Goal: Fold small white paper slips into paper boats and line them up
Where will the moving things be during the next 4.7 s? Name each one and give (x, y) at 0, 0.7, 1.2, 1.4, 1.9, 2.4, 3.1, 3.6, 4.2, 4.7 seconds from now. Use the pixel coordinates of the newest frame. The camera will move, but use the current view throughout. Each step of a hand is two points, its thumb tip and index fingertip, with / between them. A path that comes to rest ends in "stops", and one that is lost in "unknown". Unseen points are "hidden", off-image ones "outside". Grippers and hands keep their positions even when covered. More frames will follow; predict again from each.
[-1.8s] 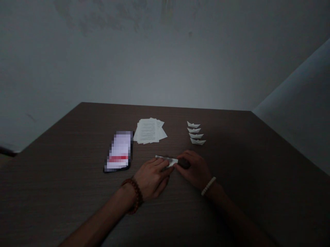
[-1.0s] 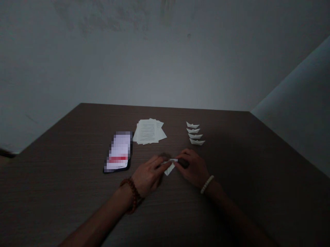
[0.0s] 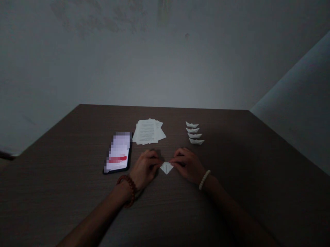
left hand: (160, 164)/(163, 167) (159, 170)/(167, 165) (163, 167)/(163, 169) (162, 166)/(162, 166) (162, 167)/(162, 166) (163, 165)/(164, 166) (157, 165)/(162, 163) (158, 161)/(162, 160) (158, 162)/(161, 157) (159, 164)/(162, 162)
right hand: (173, 163)/(170, 163) (172, 166)/(169, 165) (173, 166)/(171, 165) (174, 165)/(173, 164) (174, 166)/(175, 164) (173, 164)/(174, 167) (179, 162)/(178, 167) (177, 166)/(180, 168) (175, 170)/(176, 170) (174, 168)/(171, 168)

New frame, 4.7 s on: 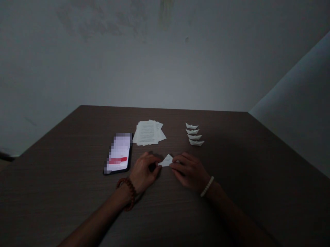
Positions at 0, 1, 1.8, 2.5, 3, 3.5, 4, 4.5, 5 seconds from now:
left hand: (159, 166)/(162, 163) (160, 166)/(161, 169) (162, 167)/(162, 171) (160, 169)/(162, 170) (159, 171)/(160, 176) (159, 173)/(158, 177) (159, 173)/(156, 178) (158, 171)/(158, 175) (158, 173)/(162, 171)
right hand: (174, 170)/(171, 169) (173, 167)/(170, 164) (172, 170)/(167, 170) (172, 171)/(164, 169) (172, 170)/(165, 168) (164, 166)/(167, 167) stops

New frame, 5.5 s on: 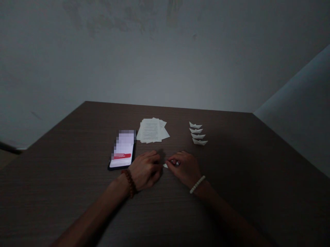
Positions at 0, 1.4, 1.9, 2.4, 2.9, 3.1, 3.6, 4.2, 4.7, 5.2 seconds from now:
small folded white paper slip: (167, 165) (166, 172) (168, 167) stops
left hand: (160, 170)/(158, 174) (163, 168)/(165, 165) (166, 174)/(165, 171) (166, 173)/(163, 170) (167, 174)/(165, 168) (165, 171)/(167, 167) (165, 175)/(168, 163) (160, 167)/(161, 161) (159, 167)/(161, 165) (160, 168)/(165, 164)
right hand: (167, 162)/(168, 163) (173, 169)/(168, 167) (175, 168)/(173, 165) (175, 175)/(170, 166) (174, 172)/(170, 165) (175, 173)/(169, 165) (176, 172)/(169, 162) (174, 171)/(170, 161) (173, 170)/(169, 160) (174, 166)/(171, 166)

